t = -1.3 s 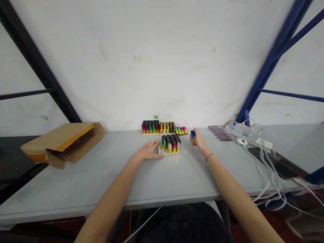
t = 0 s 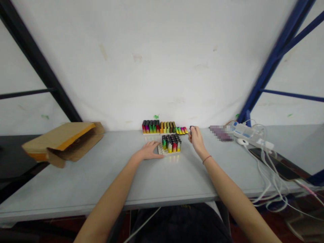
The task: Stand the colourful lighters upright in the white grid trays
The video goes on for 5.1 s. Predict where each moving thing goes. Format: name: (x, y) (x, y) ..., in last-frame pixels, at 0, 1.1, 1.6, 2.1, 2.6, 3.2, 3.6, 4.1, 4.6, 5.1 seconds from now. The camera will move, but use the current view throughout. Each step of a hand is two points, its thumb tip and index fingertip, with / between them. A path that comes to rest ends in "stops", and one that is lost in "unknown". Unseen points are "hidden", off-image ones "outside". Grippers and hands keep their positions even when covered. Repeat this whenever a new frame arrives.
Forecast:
blue and yellow lighter: (191, 130) (164, 141) (165, 145) (165, 145) (165, 145) (165, 145) (165, 145) (165, 145) hidden hidden
red and yellow lighter: (186, 130) (186, 130) (186, 132) (192, 137) (195, 135) (197, 136) (198, 136) (179, 132) (166, 146) (166, 148)
right hand: (190, 128)/(188, 130) (165, 144)/(163, 139) (186, 135)/(187, 135) (193, 140)/(194, 140) (194, 131)/(193, 138) (198, 132)/(197, 138) (199, 132)/(198, 137) (177, 135)/(176, 134) (165, 150)/(163, 146) (168, 142)/(165, 137)

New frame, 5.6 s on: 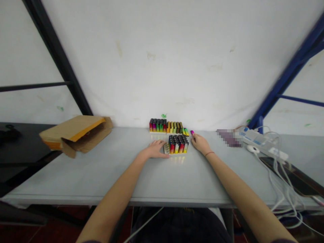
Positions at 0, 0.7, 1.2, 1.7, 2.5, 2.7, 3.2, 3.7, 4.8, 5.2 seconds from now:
purple and yellow lighter: (192, 133) (196, 136) (200, 137) (200, 140) (203, 139) (202, 138) (173, 126) (167, 139) stops
right hand: (193, 139)/(192, 137) (195, 139)/(194, 139) (200, 131)/(197, 139) (201, 136)/(200, 141) (203, 136)/(202, 141) (204, 132)/(200, 138) (171, 129)/(169, 126) (167, 138)/(166, 136) (166, 133)/(166, 133) (188, 135)/(187, 130)

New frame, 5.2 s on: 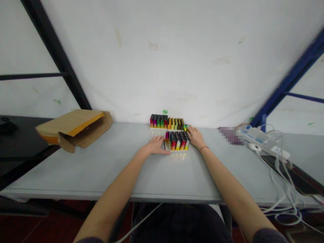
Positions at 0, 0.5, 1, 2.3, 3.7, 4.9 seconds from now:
green and yellow lighter: (186, 128) (199, 137) hidden (206, 136) (167, 137) (168, 137)
purple and yellow lighter: hidden (187, 127) (187, 127) (187, 127) (187, 127) (196, 137)
right hand: (189, 131)/(188, 127) (203, 140)/(201, 138) unknown

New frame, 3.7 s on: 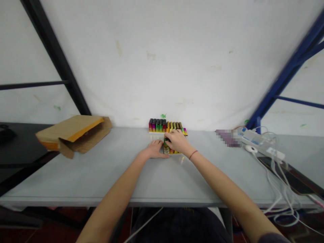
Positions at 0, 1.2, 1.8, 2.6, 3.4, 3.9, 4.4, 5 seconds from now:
purple and yellow lighter: (185, 131) (194, 141) (198, 138) (201, 140) (200, 137) (172, 136) (166, 142) (166, 142)
right hand: (167, 141)/(167, 140) (199, 143)/(196, 141) (196, 141)/(196, 138) (203, 135)/(201, 143) (198, 135)/(197, 140) (169, 139)/(168, 134) (165, 145)/(165, 142) (186, 131)/(182, 131)

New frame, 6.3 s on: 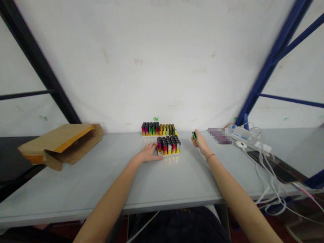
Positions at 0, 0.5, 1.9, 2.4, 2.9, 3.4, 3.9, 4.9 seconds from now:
green and yellow lighter: (194, 136) hidden (159, 146) stops
gold and yellow lighter: (177, 133) (177, 133) hidden hidden hidden (179, 135) (189, 139) (198, 137)

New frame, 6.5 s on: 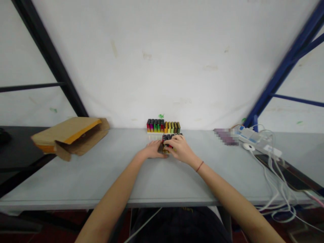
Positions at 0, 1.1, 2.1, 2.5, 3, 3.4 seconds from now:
white grid tray of lighters: (172, 145) (174, 144) (177, 144) (174, 144) (142, 144) hidden
left hand: (168, 157)/(164, 145) (167, 156)/(165, 141) (168, 152)/(168, 143) (169, 154)/(168, 139) (138, 155)/(137, 149) unknown
right hand: (167, 148)/(165, 145) (178, 147)/(185, 130) (182, 154)/(181, 142) (179, 155)/(179, 142) (179, 152)/(180, 142) (178, 153)/(179, 144)

